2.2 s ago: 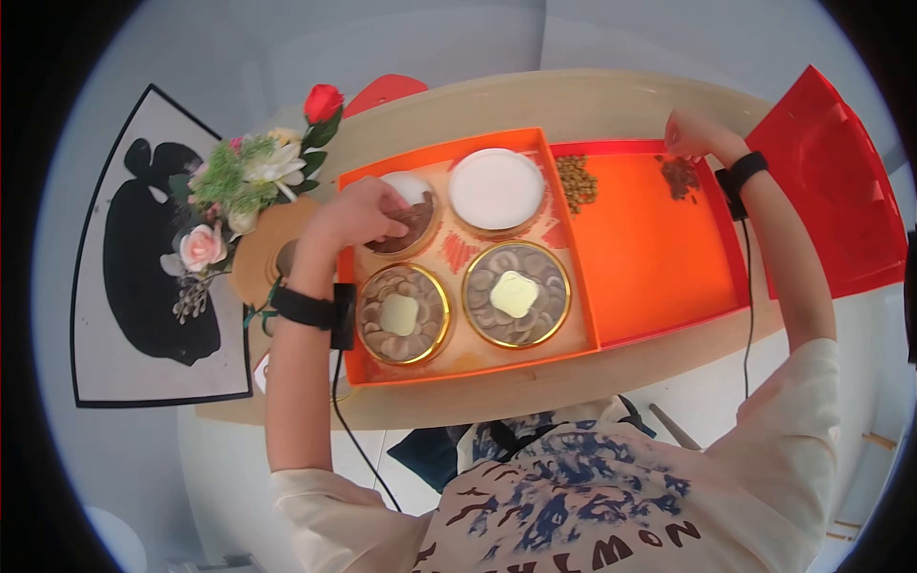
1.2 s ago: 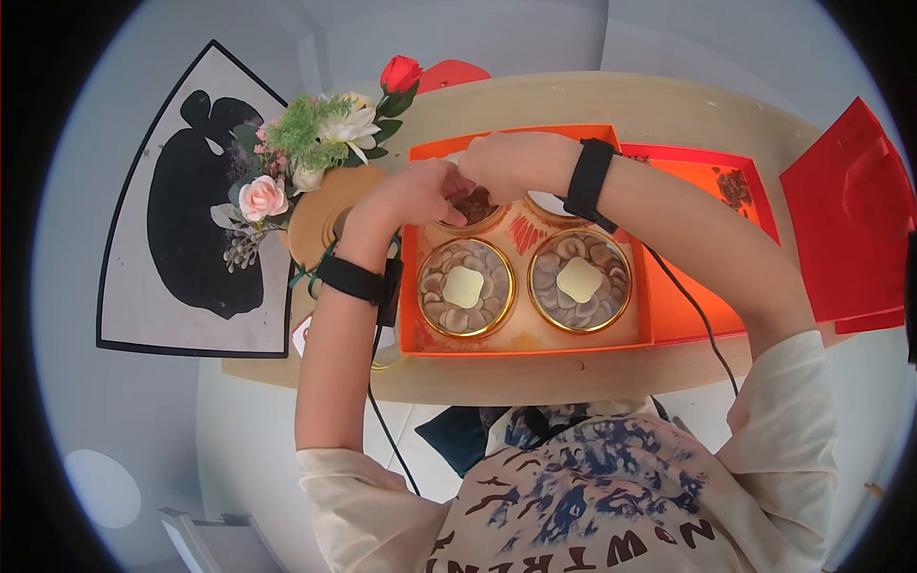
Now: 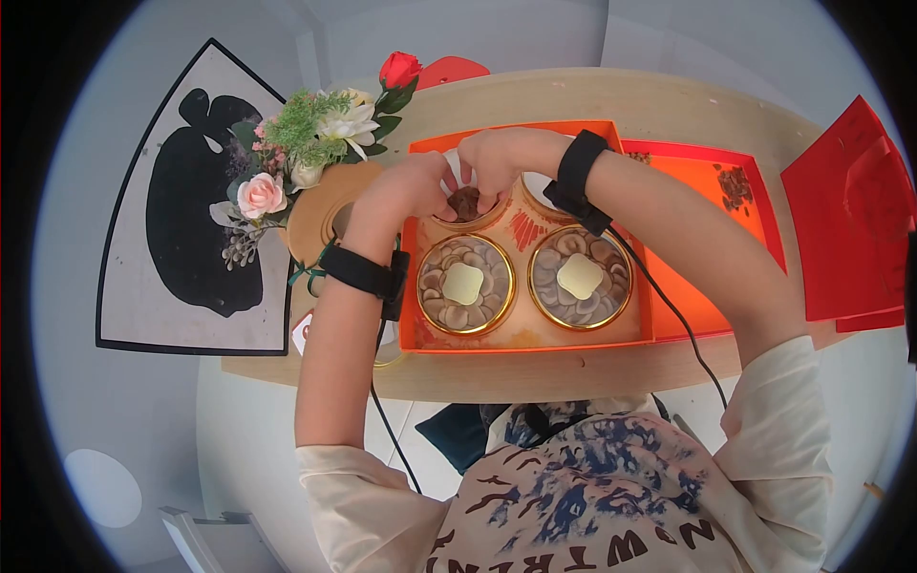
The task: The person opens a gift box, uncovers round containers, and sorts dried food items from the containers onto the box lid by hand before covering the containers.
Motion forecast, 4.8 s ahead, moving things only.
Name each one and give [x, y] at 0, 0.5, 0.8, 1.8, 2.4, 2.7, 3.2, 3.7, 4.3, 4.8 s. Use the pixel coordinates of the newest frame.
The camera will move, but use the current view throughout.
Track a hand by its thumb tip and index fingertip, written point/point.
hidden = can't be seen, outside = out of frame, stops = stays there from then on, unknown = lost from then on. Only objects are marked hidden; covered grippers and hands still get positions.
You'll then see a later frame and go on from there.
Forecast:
left hand: [444, 219]/[446, 187] [458, 220]/[445, 197] [457, 222]/[446, 200] [461, 223]/[449, 203] [463, 221]/[447, 202] [464, 218]/[450, 204] [461, 221]/[449, 202] [461, 220]/[449, 205] [460, 221]/[451, 205] [459, 210]/[453, 198]
right hand: [486, 213]/[475, 184] [478, 220]/[477, 194] [479, 220]/[479, 201] [479, 220]/[480, 203] [476, 219]/[477, 202] [473, 213]/[476, 202] [477, 207]/[480, 200] [479, 209]/[476, 201] [473, 203]/[471, 198] [477, 197]/[473, 192]

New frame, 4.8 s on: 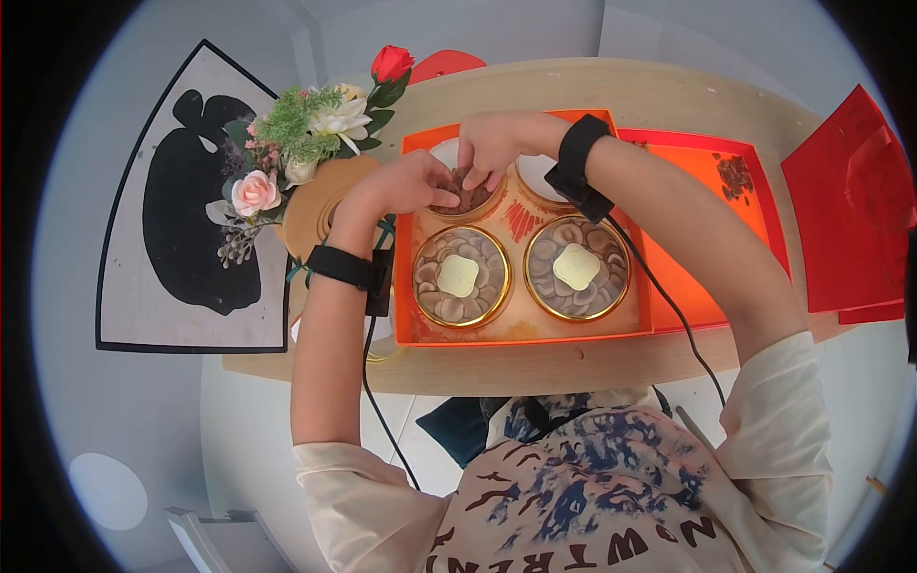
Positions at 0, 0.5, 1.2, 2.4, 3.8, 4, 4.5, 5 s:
bunch of reddish-brown dried pieces: [464, 182] [473, 174] [591, 102] [741, 178] [731, 175] stops
left hand: [453, 202]/[448, 190] [449, 193]/[445, 186] [471, 151]/[470, 153] [729, 172]/[719, 164] [453, 188]/[458, 165] [452, 202]/[462, 180] [453, 209]/[463, 190] [454, 211]/[458, 200]
right hand: [471, 188]/[468, 184] [476, 170]/[473, 168] [588, 97]/[578, 97] [737, 171]/[734, 166] [500, 164]/[491, 154] [489, 181]/[475, 174] [490, 188]/[483, 193] [489, 195]/[477, 199]

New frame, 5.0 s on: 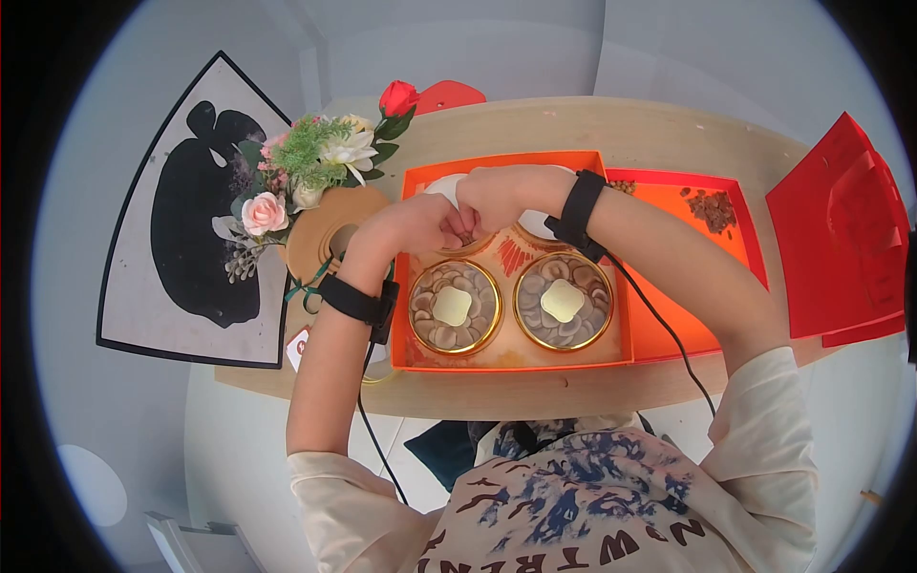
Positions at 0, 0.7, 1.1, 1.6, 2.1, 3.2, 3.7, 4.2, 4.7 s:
small pinch of reddish-brown dried pieces: [468, 235] [465, 236] [463, 237] [461, 235] [454, 239] [451, 237] [451, 230] [668, 162] [706, 200]
left hand: [450, 244]/[455, 234] [453, 242]/[453, 236] [454, 236]/[449, 231] [455, 237]/[448, 231] [440, 245]/[445, 235] [443, 237]/[435, 201] [435, 225]/[429, 204] [460, 235]/[461, 227] [442, 208]/[440, 202]
right hand: [484, 230]/[472, 234] [480, 239]/[476, 233] [474, 242]/[473, 231] [472, 243]/[466, 230] [463, 247]/[462, 235] [461, 246]/[458, 234] [463, 235]/[456, 229] [671, 166]/[677, 172] [715, 203]/[715, 198]

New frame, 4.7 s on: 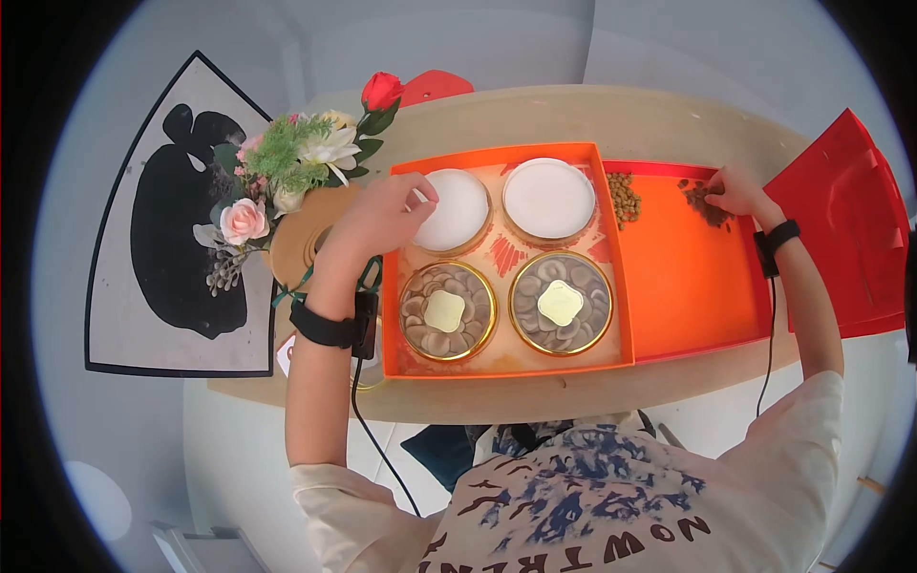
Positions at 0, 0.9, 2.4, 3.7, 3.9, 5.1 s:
left hand: [431, 207]/[428, 200] [444, 348]/[441, 327] [462, 339]/[453, 315] [472, 331]/[456, 299] [529, 341]/[515, 290] [583, 353]/[559, 271]
right hand: [713, 195]/[712, 190] [715, 191]/[715, 182] [477, 202]/[472, 194] [608, 338]/[589, 262] [597, 360]/[583, 259] [580, 353]/[580, 244]

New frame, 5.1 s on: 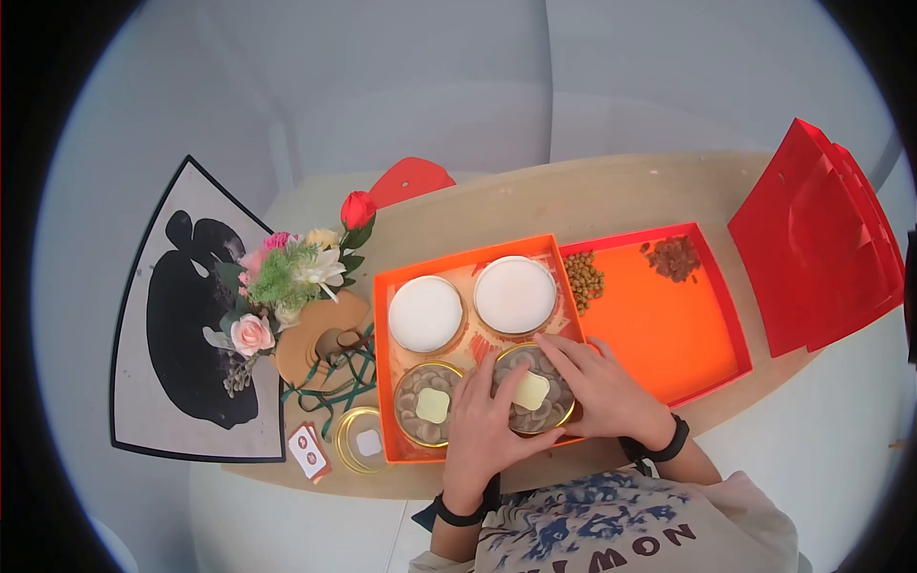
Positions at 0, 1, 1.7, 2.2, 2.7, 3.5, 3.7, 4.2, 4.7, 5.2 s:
clear round lid with gold rim and label: [532, 388] [321, 467] [362, 440] [366, 433] stops
left hand: [557, 429]/[525, 363] [296, 488]/[303, 451] [345, 452]/[326, 449] [383, 456]/[346, 444] [501, 413]/[482, 369] [520, 422]/[505, 373] [518, 421]/[506, 377] [522, 420]/[513, 382] [521, 414]/[505, 380] [528, 419]/[510, 384]
right hand: [556, 428]/[541, 337] [558, 430]/[535, 363] [559, 427]/[536, 362] [564, 428]/[547, 362] [557, 408]/[543, 352] [557, 411]/[525, 355] [557, 410]/[523, 354] [556, 406]/[538, 355] stops

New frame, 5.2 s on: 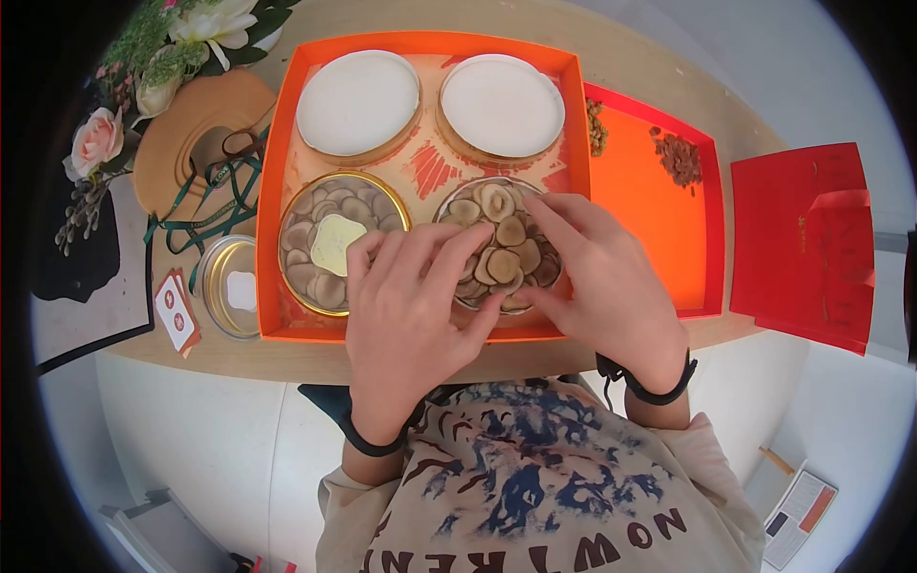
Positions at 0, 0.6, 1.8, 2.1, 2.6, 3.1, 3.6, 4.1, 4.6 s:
bunch of round tan dried slices: [514, 259] [515, 262] [510, 264] [510, 261] [506, 259] [525, 256] [537, 245] [647, 233] [687, 280]
left hand: [490, 295]/[482, 233] [487, 298]/[483, 270] [489, 294]/[484, 269] [489, 296]/[483, 270] [486, 294]/[484, 277] [482, 283]/[476, 265] [494, 287]/[488, 241] [509, 275]/[516, 226] [509, 276]/[509, 226]
right hand: [534, 286]/[530, 197] [533, 291]/[522, 222] [538, 267]/[516, 222] [534, 263]/[520, 219] [524, 276]/[517, 241] [541, 249]/[534, 224] [558, 235]/[556, 207] [666, 225]/[668, 201] [699, 275]/[703, 264]

